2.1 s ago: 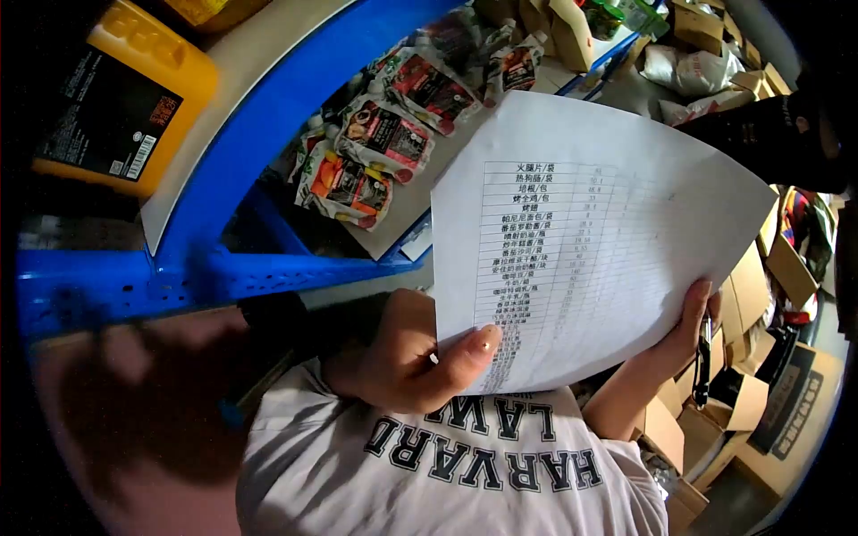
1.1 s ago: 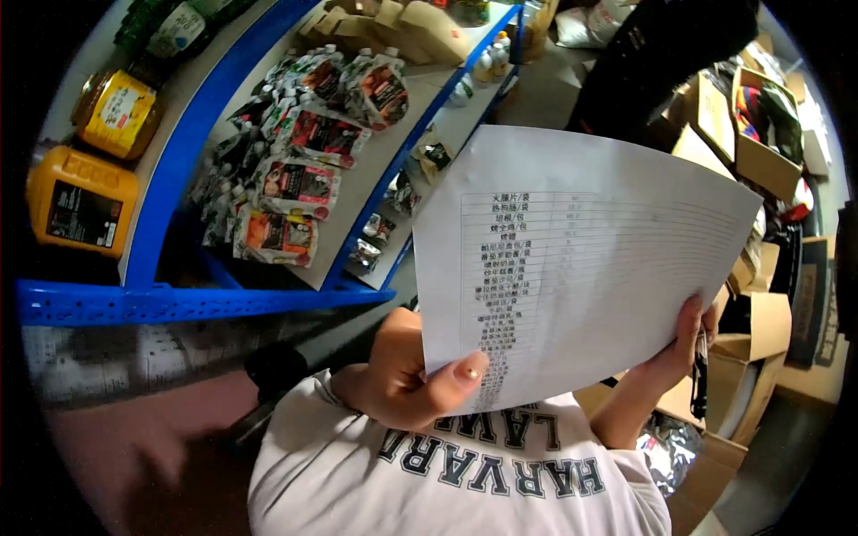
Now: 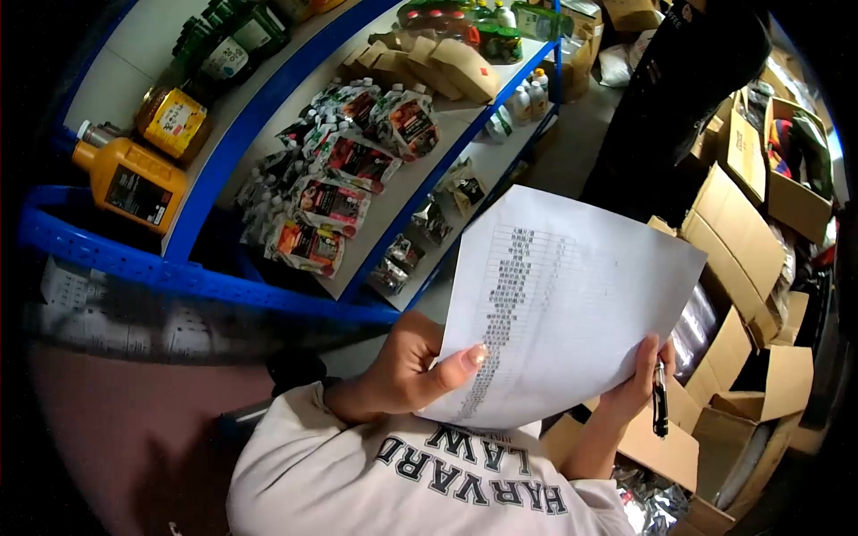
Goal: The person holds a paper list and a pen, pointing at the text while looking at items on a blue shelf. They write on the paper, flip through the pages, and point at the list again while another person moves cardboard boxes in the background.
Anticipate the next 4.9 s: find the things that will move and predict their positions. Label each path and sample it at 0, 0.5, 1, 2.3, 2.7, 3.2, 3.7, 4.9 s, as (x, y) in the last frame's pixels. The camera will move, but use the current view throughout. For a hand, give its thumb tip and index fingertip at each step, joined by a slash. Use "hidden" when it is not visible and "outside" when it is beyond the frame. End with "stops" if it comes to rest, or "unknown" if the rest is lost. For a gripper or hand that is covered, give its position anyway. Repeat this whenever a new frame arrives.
printed white paper list: (560, 306) (409, 373) (370, 406) (342, 404) (339, 410) (339, 414) (342, 410) (343, 402)
black pen: (660, 397) (573, 429) (527, 473) (518, 497) (501, 502) (500, 500) (496, 495) (504, 491)
left hand: (478, 350)/(475, 367) (320, 402)/(341, 414) (298, 425)/(312, 435) (274, 445)/(287, 431) (270, 443)/(283, 430) (269, 450)/(283, 439) (273, 448)/(286, 441) (270, 439)/(289, 432)
right hand: (654, 341)/(647, 343) (542, 357)/(541, 365) (489, 412)/(494, 399) (497, 420)/(487, 419) (485, 429)/(477, 435) (484, 427)/(477, 435) (486, 424)/(479, 437) (488, 416)/(482, 429)

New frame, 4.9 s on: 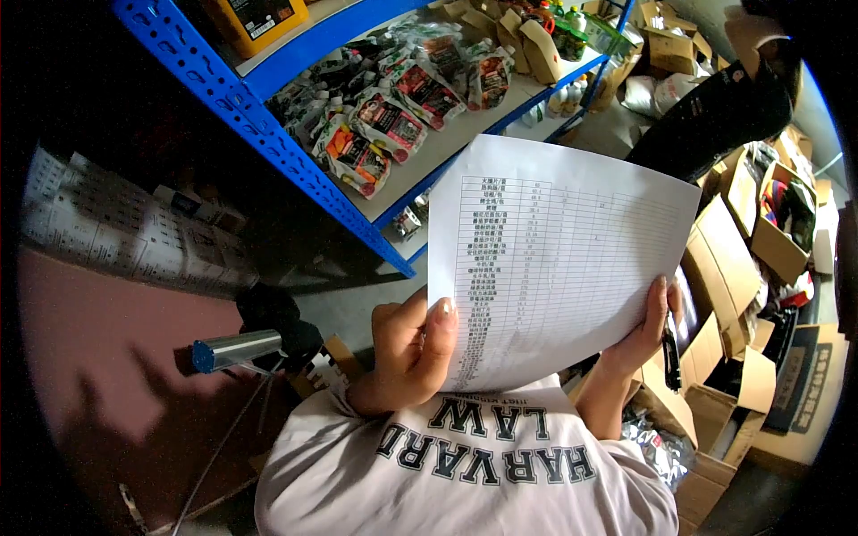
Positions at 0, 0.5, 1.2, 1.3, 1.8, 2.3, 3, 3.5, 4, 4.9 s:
printed white paper list: (552, 257) (544, 260) (551, 254) (551, 251) (528, 246) (512, 244) (515, 244) (515, 248) (511, 245) (534, 274)
black pen: (670, 351) (665, 351) (664, 343) (666, 340) (681, 350) (609, 331) (602, 333) (621, 318) (649, 281) (644, 305)
left hand: (448, 307)/(461, 302) (440, 303)/(453, 302) (462, 284)/(445, 326) (460, 281)/(444, 318) (442, 274)/(436, 311) (435, 274)/(428, 314) (439, 276)/(429, 316) (439, 279)/(436, 315) (435, 282)/(433, 317) (447, 289)/(443, 322)
right hand: (663, 280)/(648, 298) (656, 279)/(642, 299) (657, 272)/(640, 290) (657, 269)/(642, 286) (703, 306)/(710, 281) (606, 324)/(612, 309) (596, 326)/(600, 316) (603, 307)/(622, 289) (650, 288)/(642, 272) (630, 299)/(630, 296)

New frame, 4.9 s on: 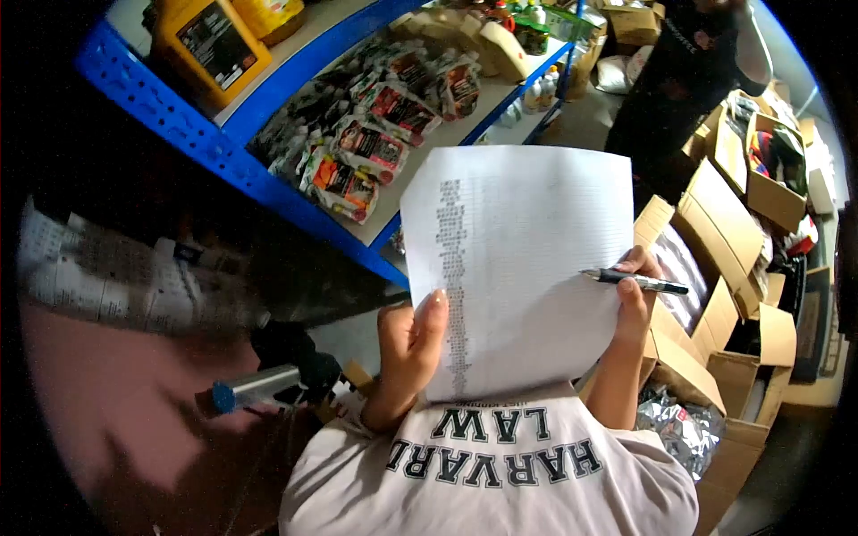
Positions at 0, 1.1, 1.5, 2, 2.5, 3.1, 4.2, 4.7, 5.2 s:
printed white paper list: (517, 271) (564, 269) (549, 287) (545, 307) (613, 302) (667, 296) (706, 319) (706, 315) (674, 279)
black pen: (635, 281) (656, 298) (645, 314) (639, 342) (684, 340) (721, 338) (741, 367) (730, 360) (717, 336)
left hand: (435, 298)/(438, 330) (473, 293)/(456, 293) (464, 319)/(453, 320) (457, 337)/(442, 335) (535, 316)/(517, 302) (693, 417)/(707, 389) unknown
right hand: (619, 278)/(621, 275) (635, 298)/(635, 288) (621, 313)/(627, 302) (610, 347)/(617, 331) (662, 337)/(658, 325) (704, 331)/(703, 324) (735, 363)/(732, 358) (720, 354)/(719, 349) (706, 323)/(705, 317)

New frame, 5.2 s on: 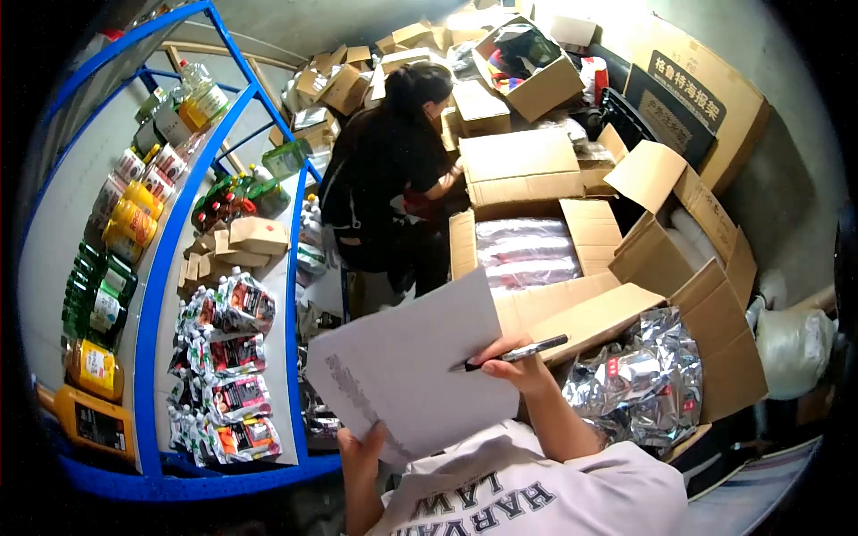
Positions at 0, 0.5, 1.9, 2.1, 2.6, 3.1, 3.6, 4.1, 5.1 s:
printed white paper list: (416, 367) (407, 375) (344, 376) (349, 371) (350, 371) (352, 381) (355, 376) (344, 368) (277, 363)
black pen: (509, 355) (492, 349) (466, 367) (477, 363) (482, 359) (491, 360) (490, 374) (483, 370) (346, 356)
left hand: (382, 426)/(374, 412) (374, 424)/(380, 430) (315, 418)/(318, 417) (316, 414)/(321, 414) (317, 415)/(320, 413) (318, 426)/(328, 425) (317, 431)/(337, 433) (309, 433)/(331, 446) (258, 403)/(261, 413)
right hand: (482, 363)/(477, 359) (466, 353)/(455, 352) (465, 354)/(443, 374) (475, 348)/(453, 370) (474, 348)/(460, 367) (467, 340)/(456, 326) (444, 356)/(448, 360) (438, 349)/(441, 354) (320, 349)/(329, 353)

